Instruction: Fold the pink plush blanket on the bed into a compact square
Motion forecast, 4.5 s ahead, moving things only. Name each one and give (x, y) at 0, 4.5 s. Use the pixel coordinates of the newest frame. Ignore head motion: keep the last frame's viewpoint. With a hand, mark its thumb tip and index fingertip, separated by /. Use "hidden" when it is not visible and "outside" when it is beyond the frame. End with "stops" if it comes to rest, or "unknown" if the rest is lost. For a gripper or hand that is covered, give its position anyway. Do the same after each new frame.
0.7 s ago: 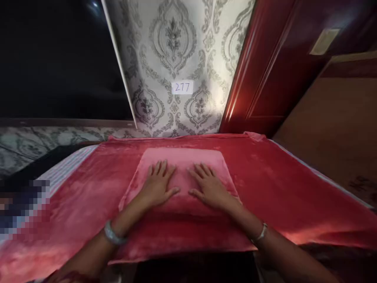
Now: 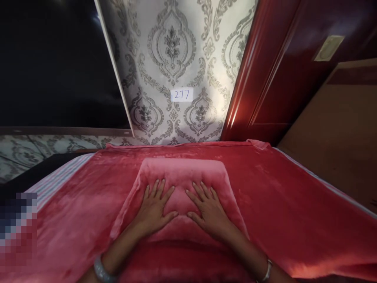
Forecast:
folded pink plush blanket: (180, 208) (178, 186)
right hand: (188, 214)/(186, 191) (230, 168)/(225, 154)

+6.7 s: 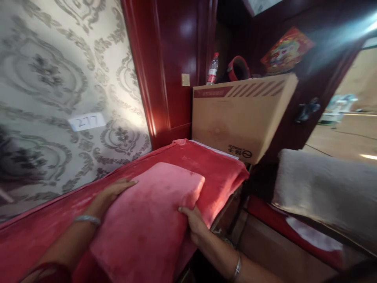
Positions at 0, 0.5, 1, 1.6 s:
folded pink plush blanket: hidden (221, 177) (372, 168) (373, 181)

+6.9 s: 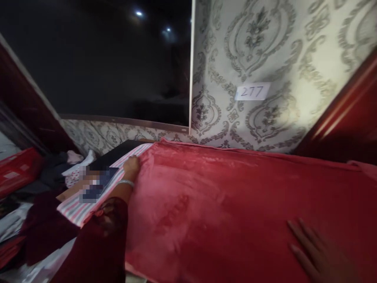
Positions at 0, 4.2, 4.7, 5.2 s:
right hand: (290, 248)/(286, 222) outside outside outside

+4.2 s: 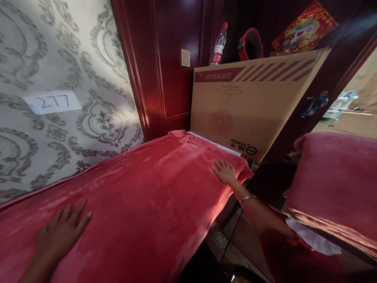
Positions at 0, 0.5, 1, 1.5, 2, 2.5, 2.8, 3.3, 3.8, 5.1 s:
right hand: (211, 167)/(213, 161) (202, 165)/(203, 157) (201, 170)/(201, 163) (184, 225)/(177, 203) (161, 242)/(156, 213) (163, 194)/(161, 180) (167, 194)/(166, 181) (168, 195)/(167, 182) (168, 195)/(167, 182) (183, 167)/(186, 160)

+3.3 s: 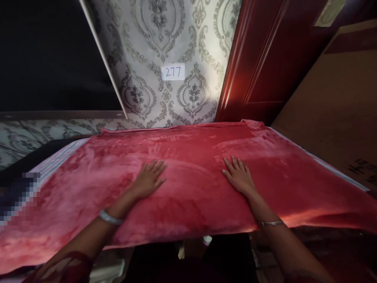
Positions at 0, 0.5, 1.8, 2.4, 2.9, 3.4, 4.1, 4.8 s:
left hand: (164, 178)/(167, 165) (133, 169)/(131, 158) (177, 168)/(177, 156) (158, 153)/(156, 146) (122, 153)/(115, 151) (122, 153)/(115, 151) (120, 152)/(115, 151) (164, 157)/(163, 148)
right hand: (223, 169)/(224, 159) (223, 169)/(224, 159) (248, 154)/(253, 150) (248, 155)/(253, 151) (248, 155)/(253, 152) (179, 165)/(176, 154) (252, 148)/(256, 145) (251, 149)/(255, 147)

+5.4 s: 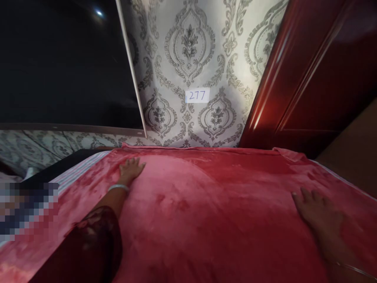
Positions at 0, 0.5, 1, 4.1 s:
left hand: (145, 162)/(142, 157) (129, 168)/(119, 166) (175, 185)/(172, 174) unknown
right hand: (297, 190)/(301, 186) (297, 190)/(301, 186) (277, 182)/(279, 178) (256, 205)/(253, 191)

